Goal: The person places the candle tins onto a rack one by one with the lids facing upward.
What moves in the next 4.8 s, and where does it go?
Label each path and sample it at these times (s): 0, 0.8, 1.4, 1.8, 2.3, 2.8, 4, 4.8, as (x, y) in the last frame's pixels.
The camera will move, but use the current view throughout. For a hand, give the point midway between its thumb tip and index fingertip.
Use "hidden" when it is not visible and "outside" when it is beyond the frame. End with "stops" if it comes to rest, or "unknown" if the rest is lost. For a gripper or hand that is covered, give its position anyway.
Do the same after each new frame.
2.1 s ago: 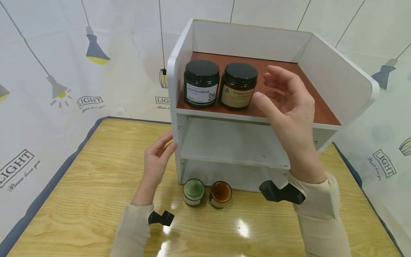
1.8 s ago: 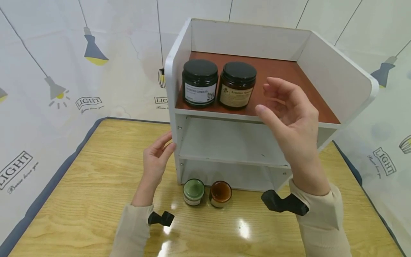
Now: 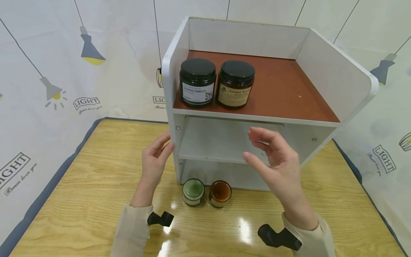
right hand: (247, 143) (243, 159) (239, 170) (236, 178) (231, 185) (229, 187) (225, 190) (221, 192)

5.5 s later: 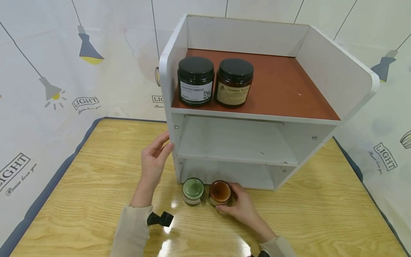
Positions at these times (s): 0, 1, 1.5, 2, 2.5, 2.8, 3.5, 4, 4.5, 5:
amber glass candle jar: (220, 193) (223, 194) (229, 191) (235, 189) (246, 186) (252, 182) (265, 175) (277, 166) (296, 153) (305, 132)
right hand: (219, 192) (223, 192) (227, 189) (231, 188) (241, 185) (248, 181) (259, 173) (269, 166) (286, 153) (300, 132)

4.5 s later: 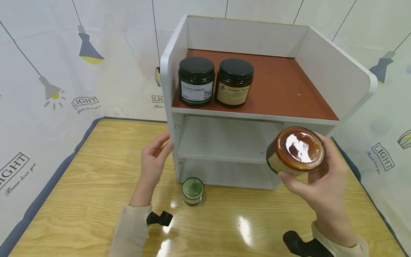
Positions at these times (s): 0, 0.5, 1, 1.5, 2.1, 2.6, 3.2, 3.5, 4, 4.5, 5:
amber glass candle jar: (296, 152) (304, 131) (322, 109) (324, 88) (302, 83) (289, 85) (276, 86) (274, 86) stops
right hand: (286, 152) (300, 131) (317, 110) (325, 88) (304, 77) (284, 77) (270, 77) (268, 77) (268, 76) (288, 73) (295, 85)

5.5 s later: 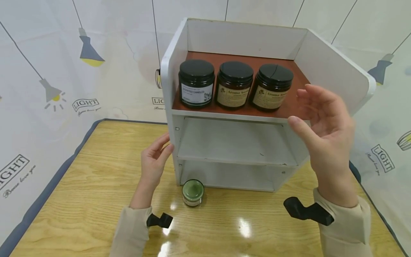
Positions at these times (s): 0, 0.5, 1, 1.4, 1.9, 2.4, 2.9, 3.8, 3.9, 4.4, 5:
right hand: (294, 105) (290, 121) (279, 137) (265, 151) (249, 165) (237, 174) (223, 183) (205, 188) (205, 188) (203, 188) (200, 189)

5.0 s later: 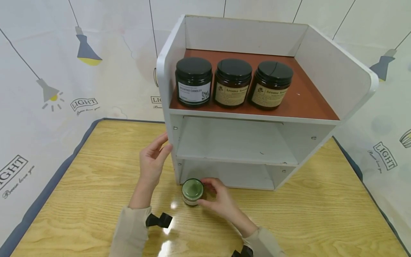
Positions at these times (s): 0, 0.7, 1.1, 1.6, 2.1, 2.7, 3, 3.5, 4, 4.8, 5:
green glass candle jar: (193, 191) (193, 192) (193, 192) (194, 192) (199, 192) (210, 192) (217, 191) (225, 190) (239, 188) (258, 180) (262, 176)
right hand: (199, 188) (195, 189) (194, 189) (195, 190) (199, 189) (209, 189) (216, 188) (223, 187) (236, 186) (255, 177) (259, 175)

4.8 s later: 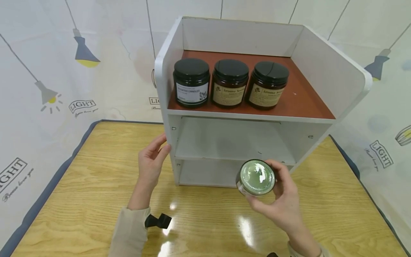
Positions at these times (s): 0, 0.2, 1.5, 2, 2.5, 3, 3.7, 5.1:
green glass candle jar: (256, 178) (259, 175) (321, 146) (342, 130) (350, 114) (356, 100) (346, 93) (311, 90)
right hand: (253, 177) (257, 174) (312, 143) (332, 128) unknown

